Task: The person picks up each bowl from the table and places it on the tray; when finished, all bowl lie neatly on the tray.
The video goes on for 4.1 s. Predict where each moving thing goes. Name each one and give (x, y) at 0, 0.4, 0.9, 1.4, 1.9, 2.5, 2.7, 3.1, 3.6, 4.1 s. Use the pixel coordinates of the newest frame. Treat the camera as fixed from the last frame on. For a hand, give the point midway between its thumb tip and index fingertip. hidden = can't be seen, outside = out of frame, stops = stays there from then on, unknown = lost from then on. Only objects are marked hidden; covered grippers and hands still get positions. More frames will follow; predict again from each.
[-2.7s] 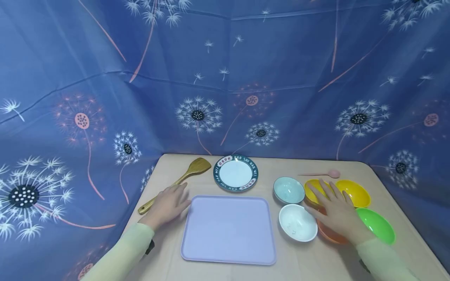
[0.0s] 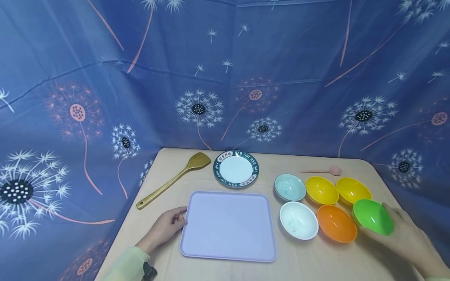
green bowl: (373, 217) (352, 203) (314, 191) (278, 186) (246, 189) (211, 198) (205, 199) (200, 196) stops
right hand: (384, 215) (358, 201) (319, 190) (283, 186) (250, 189) (215, 198) (210, 199) (204, 197) (200, 197) (202, 194)

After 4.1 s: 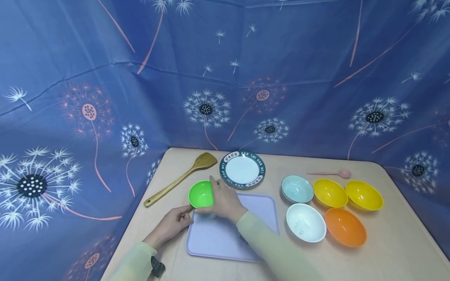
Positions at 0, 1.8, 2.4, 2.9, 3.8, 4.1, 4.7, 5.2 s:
yellow bowl: (364, 196) (364, 196) (367, 194) (368, 193) (302, 192) (269, 203) (223, 223) (206, 235)

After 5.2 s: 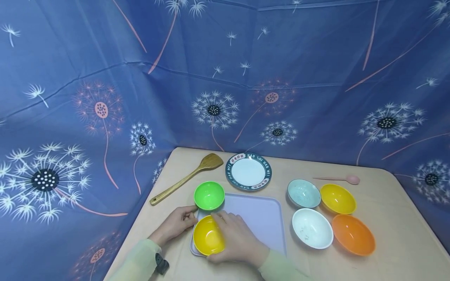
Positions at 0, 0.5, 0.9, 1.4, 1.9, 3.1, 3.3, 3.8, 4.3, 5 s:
yellow bowl: (211, 236) (202, 240) stops
orange bowl: (354, 235) (354, 235) (354, 235) (354, 235) (354, 235) (354, 235) (354, 235) (355, 235) (360, 230) (304, 200)
right hand: (213, 237) (204, 241) (201, 241) (208, 236) (264, 217) (357, 238) (355, 238) (355, 240) (359, 242) (309, 199)

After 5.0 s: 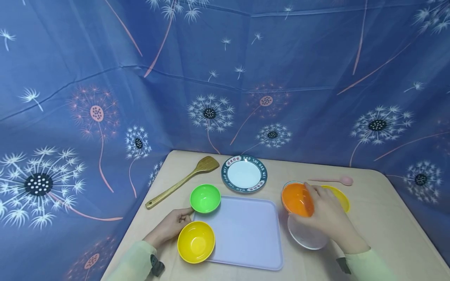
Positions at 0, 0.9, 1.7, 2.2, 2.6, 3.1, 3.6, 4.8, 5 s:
orange bowl: (299, 201) (239, 201) stops
right hand: (303, 200) (243, 201) (238, 202) (239, 202) (256, 196) (282, 192) (326, 194) (334, 203) (335, 202)

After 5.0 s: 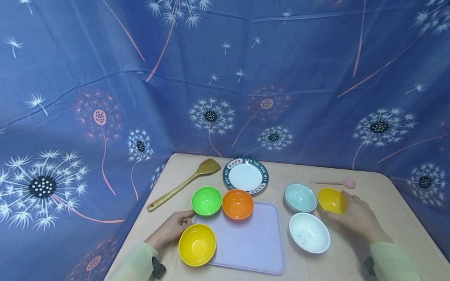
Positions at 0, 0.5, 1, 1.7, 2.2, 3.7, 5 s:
yellow bowl: (334, 202) (339, 200) (323, 198) (281, 208) (254, 229) (235, 248) (235, 249)
right hand: (337, 205) (342, 203) (323, 201) (285, 209) (257, 230) (236, 253) (315, 230)

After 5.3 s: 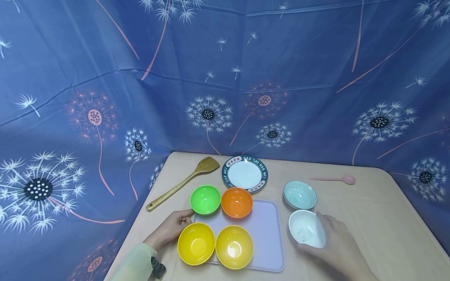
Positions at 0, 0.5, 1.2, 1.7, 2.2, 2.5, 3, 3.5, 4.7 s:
white bowl: (308, 229) (307, 229) (304, 229) (284, 233) (273, 242) (272, 245) (272, 247) stops
right hand: (314, 231) (311, 232) (309, 230) (289, 233) (276, 242) (275, 247) (274, 250) (273, 251) (305, 196)

